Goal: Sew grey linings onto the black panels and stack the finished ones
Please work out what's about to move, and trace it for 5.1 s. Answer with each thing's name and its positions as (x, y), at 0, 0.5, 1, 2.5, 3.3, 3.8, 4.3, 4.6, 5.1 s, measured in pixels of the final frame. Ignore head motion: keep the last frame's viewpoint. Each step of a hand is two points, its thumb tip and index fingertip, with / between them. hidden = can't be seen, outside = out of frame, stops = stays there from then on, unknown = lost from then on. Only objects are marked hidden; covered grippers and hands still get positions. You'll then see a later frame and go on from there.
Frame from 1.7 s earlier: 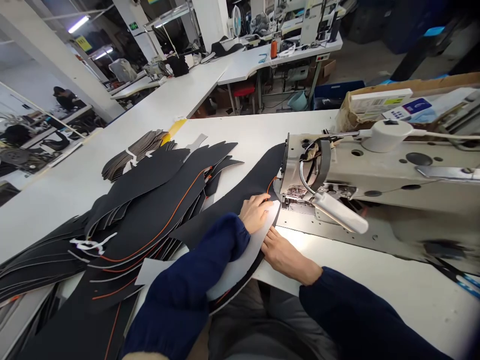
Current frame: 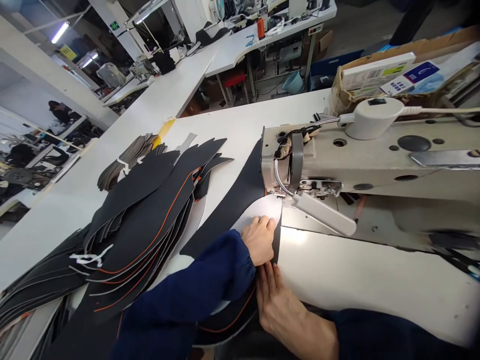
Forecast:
grey lining piece: (251, 222) (251, 212) (252, 206) (253, 178) (250, 171) (250, 174) (251, 173) stops
black panel with orange piping: (229, 210) (228, 200) (233, 189) (228, 174) (225, 170) stops
left hand: (266, 243)/(273, 227) (272, 241)/(274, 231) (269, 237)/(273, 228) (272, 217)/(275, 215) (275, 216)/(275, 215) (263, 225)/(270, 218) (262, 227)/(273, 216) (264, 225)/(272, 221) (269, 223)/(274, 215)
right hand: (259, 301)/(255, 275) (273, 273)/(264, 259) (270, 268)/(261, 254) (272, 240)/(262, 233) (274, 234)/(266, 226) (277, 228)/(271, 223) (285, 223)/(277, 217) (294, 230)/(285, 222) (284, 226)/(275, 220)

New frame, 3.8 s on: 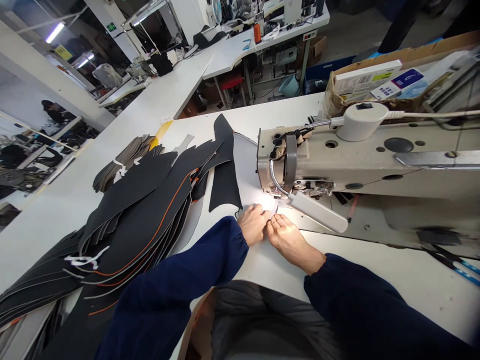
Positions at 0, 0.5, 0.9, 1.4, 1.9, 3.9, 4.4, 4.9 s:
grey lining piece: (247, 175) (248, 174) (250, 173) (250, 171) (247, 163) hidden hidden hidden
black panel with orange piping: (225, 172) (224, 173) (221, 173) (219, 172) (212, 167) (61, 348) stops
grey lining piece: (131, 186) (131, 186) (131, 186) (131, 186) (131, 186) (131, 186) (128, 186) (160, 212)
black panel with orange piping: (147, 213) (147, 213) (147, 213) (147, 213) (147, 213) (170, 206) (193, 216) (214, 225)
left hand: (260, 225)/(267, 218) (259, 227)/(270, 216) (262, 225)/(269, 221) (266, 223)/(271, 215) (273, 209)/(272, 199) (158, 230)/(167, 226) (134, 201)/(137, 187) unknown
right hand: (274, 228)/(268, 222) (281, 222)/(274, 217) (290, 229)/(282, 222) (281, 226)/(272, 220) (281, 220)/(276, 214) unknown

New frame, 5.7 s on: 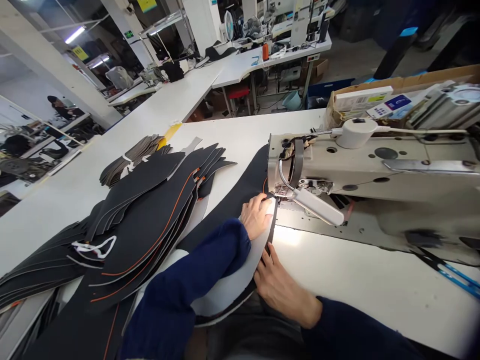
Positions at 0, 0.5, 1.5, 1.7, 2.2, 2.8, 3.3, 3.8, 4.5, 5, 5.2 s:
grey lining piece: (236, 272) (243, 273) (251, 226) (251, 224) (252, 212) (254, 205) (255, 197) (254, 189) (255, 180) (253, 178) (251, 175)
black panel with orange piping: (229, 207) (233, 207) (233, 206) (233, 204) (233, 196) (235, 187) (236, 182) (234, 177) (232, 173) stops
left hand: (270, 216)/(271, 203) (277, 215)/(276, 210) (270, 247)/(275, 227) (271, 244)/(272, 230) (271, 233)/(273, 226) (267, 235)/(270, 227) (268, 230)/(270, 225) (268, 230)/(270, 223) (274, 220)/(273, 220) (271, 223)/(269, 223) (274, 219)/(273, 219)
right hand: (256, 279)/(254, 266) (259, 285)/(257, 271) (259, 296)/(256, 276) (262, 288)/(256, 268) (265, 273)/(258, 255) (265, 269)/(258, 250) (265, 252)/(260, 244) (262, 252)/(259, 247) (266, 241)/(260, 235) (267, 237)/(261, 230) (269, 235)/(261, 230)

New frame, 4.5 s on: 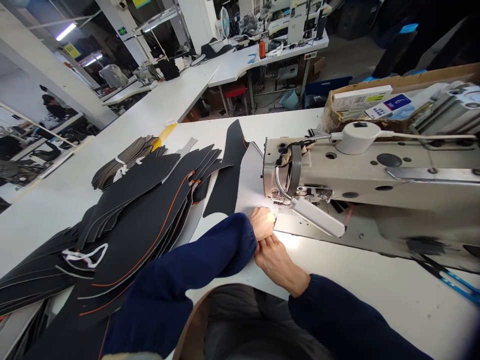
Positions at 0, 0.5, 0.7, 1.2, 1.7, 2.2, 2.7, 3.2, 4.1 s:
grey lining piece: (251, 183) (250, 180) (248, 178) (247, 178) (248, 179) (246, 177) (249, 176) (249, 169) (249, 165)
black panel with orange piping: (227, 177) (226, 175) (224, 177) (223, 177) (223, 178) (222, 179) (222, 178) (222, 173) (219, 171)
left hand: (271, 225)/(270, 225) (268, 228)/(266, 228) (271, 224)/(270, 224) (266, 224)/(269, 221) (256, 229)/(264, 224) (265, 224)/(269, 222) (264, 225)/(270, 222) (270, 214)/(272, 209) (274, 210)/(273, 210)
right hand: (263, 247)/(257, 240) (264, 242)/(258, 235) (266, 240)/(258, 236) (271, 232)/(264, 224) (270, 236)/(266, 226) (278, 231)/(272, 222) (279, 229)/(273, 224) (282, 225)/(276, 221) (285, 233)/(277, 224)

